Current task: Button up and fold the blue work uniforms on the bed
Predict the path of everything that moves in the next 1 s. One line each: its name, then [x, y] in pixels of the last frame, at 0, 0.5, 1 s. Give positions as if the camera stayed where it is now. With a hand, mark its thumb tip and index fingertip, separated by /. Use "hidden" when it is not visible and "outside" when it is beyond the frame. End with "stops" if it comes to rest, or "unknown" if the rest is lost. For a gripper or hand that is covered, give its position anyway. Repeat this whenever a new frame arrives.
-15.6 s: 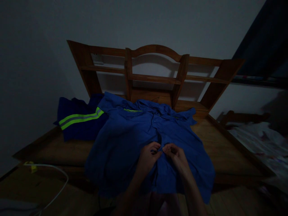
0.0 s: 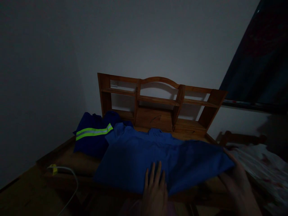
light blue short-sleeved work shirt: [160, 161] [133, 155] [125, 158]

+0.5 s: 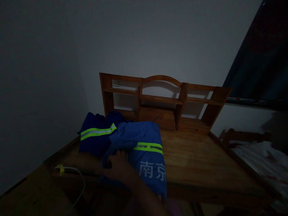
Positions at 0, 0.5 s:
light blue short-sleeved work shirt: [139, 155] [131, 158]
right hand: [98, 168]/[110, 160] [134, 150]/[136, 140]

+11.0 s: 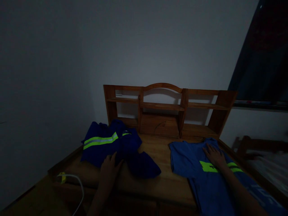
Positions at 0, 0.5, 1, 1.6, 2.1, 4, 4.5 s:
dark blue jacket with reflective stripes: [113, 147] [119, 158] [128, 177] [148, 158] [155, 173] [149, 69] [151, 113]
right hand: [206, 150]/[206, 146] [158, 149]/[158, 147] [135, 152]/[137, 143] [162, 134]/[159, 125] [168, 122]/[167, 127] unknown

